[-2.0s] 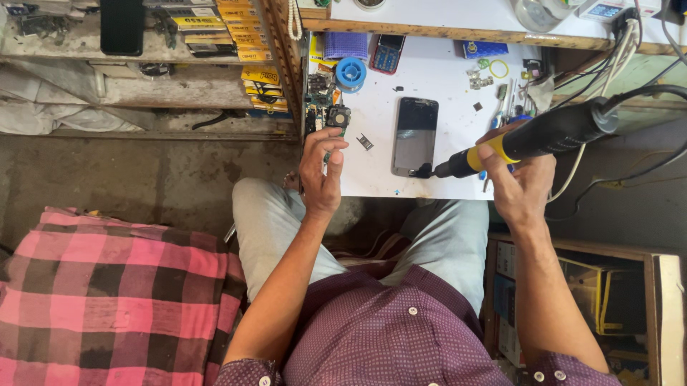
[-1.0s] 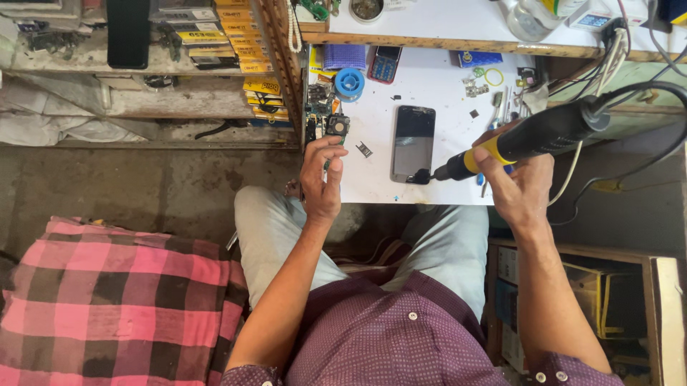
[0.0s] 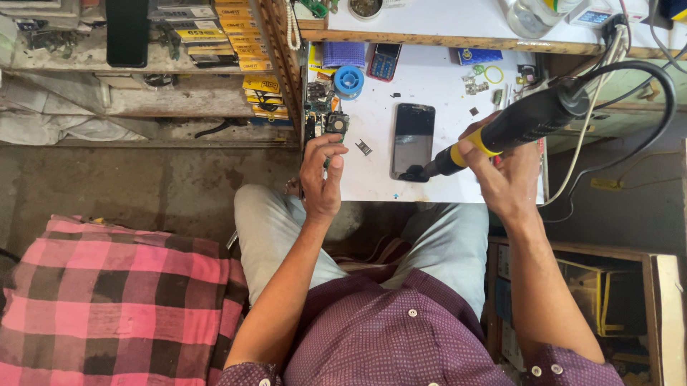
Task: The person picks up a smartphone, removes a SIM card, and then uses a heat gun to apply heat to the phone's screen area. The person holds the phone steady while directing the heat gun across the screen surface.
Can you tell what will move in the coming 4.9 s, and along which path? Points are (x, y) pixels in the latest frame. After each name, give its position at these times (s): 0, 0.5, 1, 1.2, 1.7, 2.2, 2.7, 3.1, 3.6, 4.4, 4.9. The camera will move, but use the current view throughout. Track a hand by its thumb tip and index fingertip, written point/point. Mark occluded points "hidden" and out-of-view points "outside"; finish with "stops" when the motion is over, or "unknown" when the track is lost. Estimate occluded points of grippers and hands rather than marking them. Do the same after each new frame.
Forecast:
black and yellow heat gun: (505, 131) (493, 127) (498, 130) (499, 131) (502, 129) (488, 129) (497, 128) (513, 126) (522, 121) (523, 112) (527, 106)
right hand: (463, 145)/(468, 139) (453, 142)/(461, 136) (456, 146)/(464, 139) (457, 149)/(466, 143) (461, 145)/(468, 140) (445, 144)/(450, 141) (457, 144)/(464, 137) (472, 141)/(480, 136) (481, 130)/(487, 125) (485, 121)/(493, 116) (489, 118)/(502, 110)

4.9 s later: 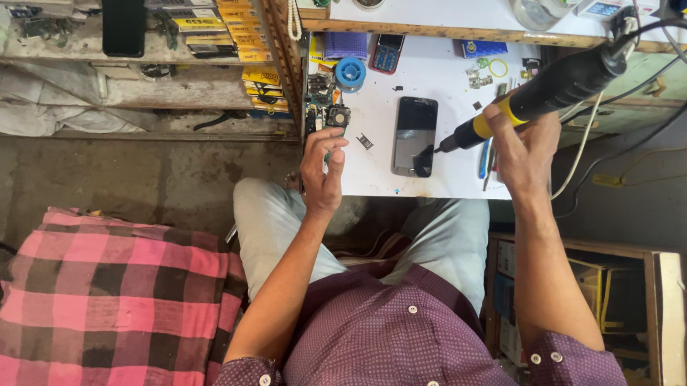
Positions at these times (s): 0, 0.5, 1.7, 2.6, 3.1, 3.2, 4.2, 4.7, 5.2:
black and yellow heat gun: (531, 101) (530, 96) (535, 88) (534, 90) (532, 84) (533, 83) (538, 62) (530, 58) (522, 51)
left hand: (340, 151)/(345, 145) (340, 152)/(345, 146) (354, 150)/(348, 144) (357, 149)/(361, 122) stops
right hand: (493, 113)/(506, 104) (488, 104)/(502, 98) (494, 99)/(507, 93) (491, 100)/(503, 93) (488, 94)/(502, 88) (487, 95)/(502, 89) (498, 73)/(513, 66) (491, 67)/(510, 61) (483, 59)/(503, 53)

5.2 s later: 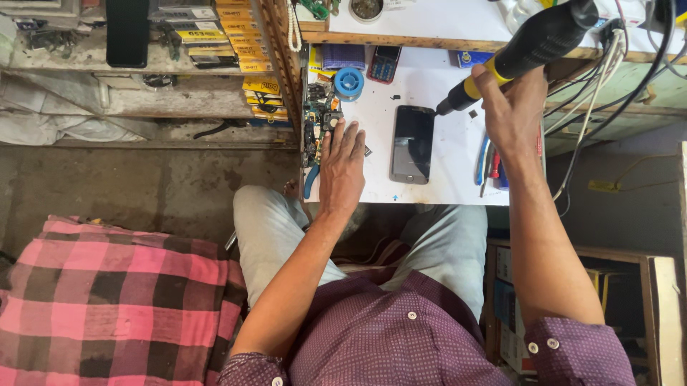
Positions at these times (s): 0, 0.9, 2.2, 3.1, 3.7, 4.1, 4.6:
black and yellow heat gun: (515, 61) (510, 58) (491, 56) (485, 57) (487, 64) (484, 68) (481, 79)
right hand: (477, 69)/(498, 63) (476, 66)/(494, 60) (454, 66)/(471, 61) (448, 66)/(463, 61) (449, 77)/(465, 68) (446, 82)/(462, 73) (442, 94)/(455, 87)

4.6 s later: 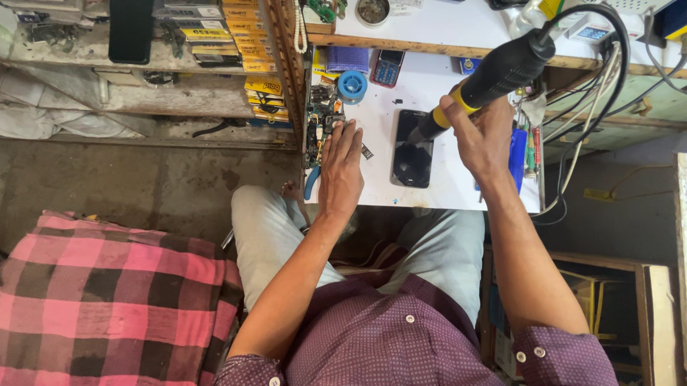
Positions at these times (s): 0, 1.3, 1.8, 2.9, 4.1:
black and yellow heat gun: (483, 86) (481, 120) (484, 129) (527, 147) (531, 127)
right hand: (444, 100)/(457, 94) (441, 134)/(448, 129) (445, 141)/(451, 136) (490, 150)/(501, 142) (493, 130)/(502, 125)

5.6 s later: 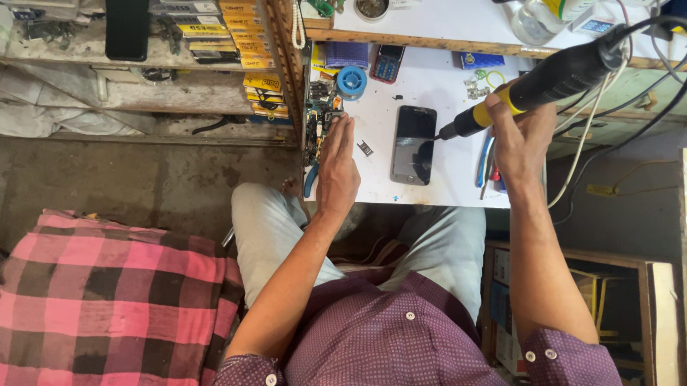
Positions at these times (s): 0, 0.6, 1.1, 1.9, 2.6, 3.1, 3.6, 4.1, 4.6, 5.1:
black and yellow heat gun: (529, 91) (533, 82) (529, 77) (531, 71) (509, 69) (496, 72) (490, 68) (490, 69) (498, 67) (494, 63)
right hand: (492, 100)/(507, 90) (496, 87)/(512, 81) (494, 82)/(508, 75) (495, 78)/(512, 69) (472, 78)/(492, 64) (460, 79)/(475, 69) (453, 76)/(467, 65) (450, 78)/(466, 71) (460, 79)/(475, 75) (456, 71)/(469, 72)

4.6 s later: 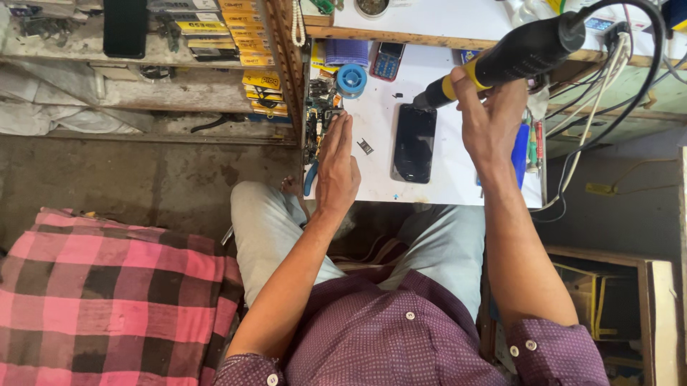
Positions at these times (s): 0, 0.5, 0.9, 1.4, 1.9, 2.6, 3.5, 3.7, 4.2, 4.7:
black and yellow heat gun: (498, 64) (494, 61) (498, 56) (496, 54) (502, 56) (494, 55) (496, 51) (496, 52) (503, 51) (495, 55)
right hand: (460, 76)/(476, 73) (456, 69)/(469, 70) (457, 63)/(472, 65) (454, 61)/(472, 62) (461, 62)/(477, 65) (453, 59)/(471, 61) (454, 58)/(472, 63) (454, 62)/(471, 62) (461, 58)/(476, 60) (454, 70)/(472, 68)

